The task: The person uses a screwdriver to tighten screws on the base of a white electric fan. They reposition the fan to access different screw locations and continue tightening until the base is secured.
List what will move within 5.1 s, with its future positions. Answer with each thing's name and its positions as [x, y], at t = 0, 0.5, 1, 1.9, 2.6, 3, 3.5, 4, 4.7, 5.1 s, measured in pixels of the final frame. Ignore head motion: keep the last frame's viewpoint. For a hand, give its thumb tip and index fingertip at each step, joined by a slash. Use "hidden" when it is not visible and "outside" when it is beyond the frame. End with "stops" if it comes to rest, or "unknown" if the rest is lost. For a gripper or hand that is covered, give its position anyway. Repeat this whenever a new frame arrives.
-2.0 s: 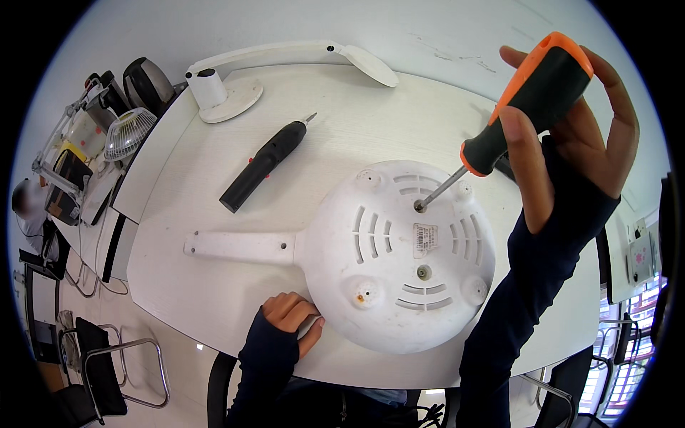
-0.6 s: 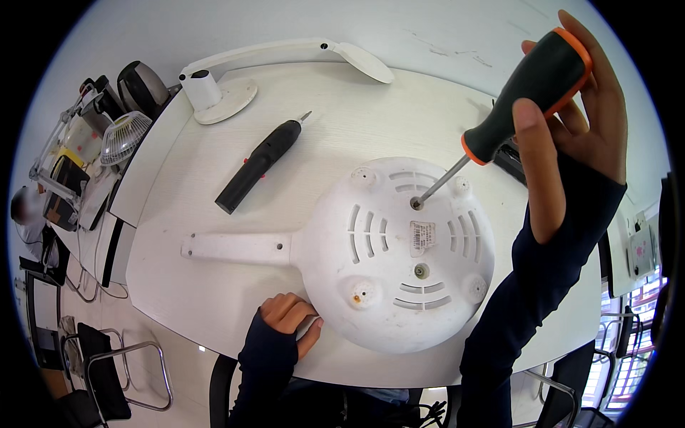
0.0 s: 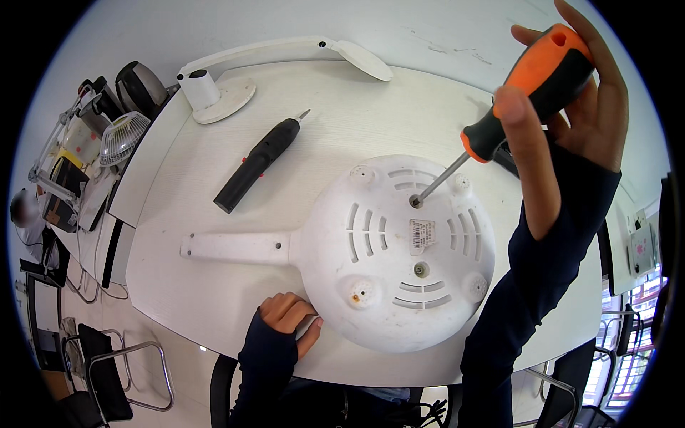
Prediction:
orange and black screwdriver: [500, 121] [507, 121] [507, 122] [497, 122] [493, 123] [507, 132] [508, 133] [509, 140] [510, 144] [512, 152]

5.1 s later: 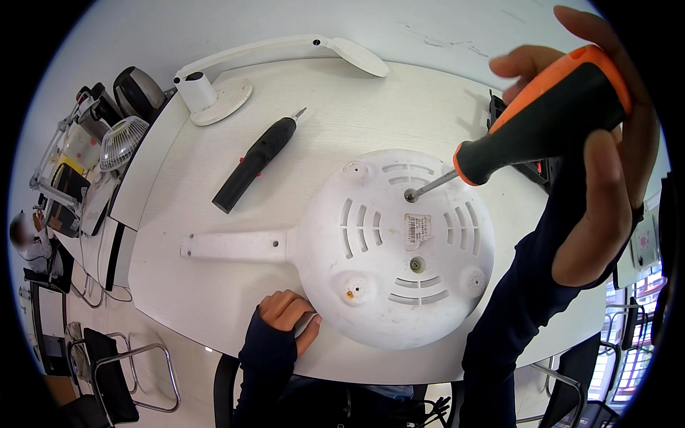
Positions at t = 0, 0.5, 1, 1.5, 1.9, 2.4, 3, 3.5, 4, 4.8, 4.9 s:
orange and black screwdriver: [512, 139] [510, 129] [514, 130] [500, 115] [501, 117] [509, 123] [515, 137] [515, 135] [562, 157] [527, 170] [523, 170]
right hand: [559, 102]/[580, 18] [559, 109]/[576, 17] [568, 106]/[580, 23] [553, 118]/[566, 34] [555, 121]/[568, 41] [564, 112]/[575, 46] [569, 85]/[587, 34] [551, 92]/[577, 51] [600, 120]/[572, 92] [575, 93]/[567, 64] [568, 91]/[563, 62]

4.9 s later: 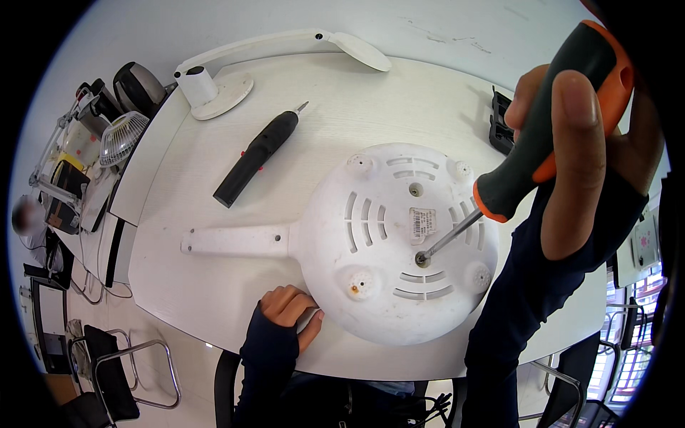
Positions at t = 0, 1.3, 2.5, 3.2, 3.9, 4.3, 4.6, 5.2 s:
orange and black screwdriver: [524, 165] [522, 165] [523, 158] [515, 158] [509, 147] [510, 147] [523, 160] [510, 151]
right hand: [570, 87]/[565, 59] [535, 100]/[565, 53] [529, 91]/[580, 43] [497, 83]/[576, 33] [483, 68]/[565, 23] [506, 82]/[571, 43] [523, 85]/[577, 50] [516, 90]/[561, 63]

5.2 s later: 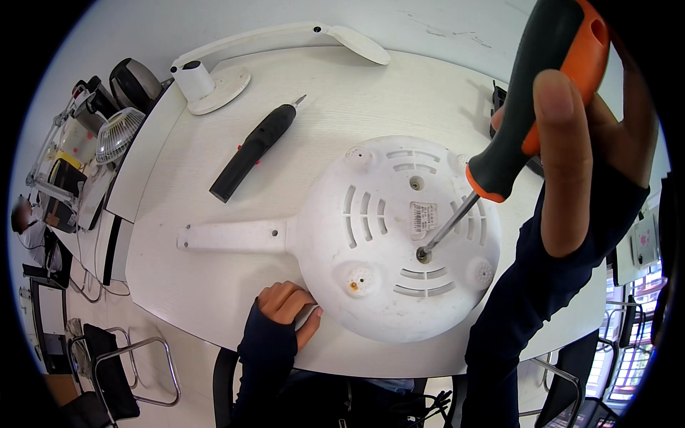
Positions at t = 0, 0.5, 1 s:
right hand: [520, 81]/[564, 57] [523, 84]/[561, 67] [514, 90]/[538, 84]

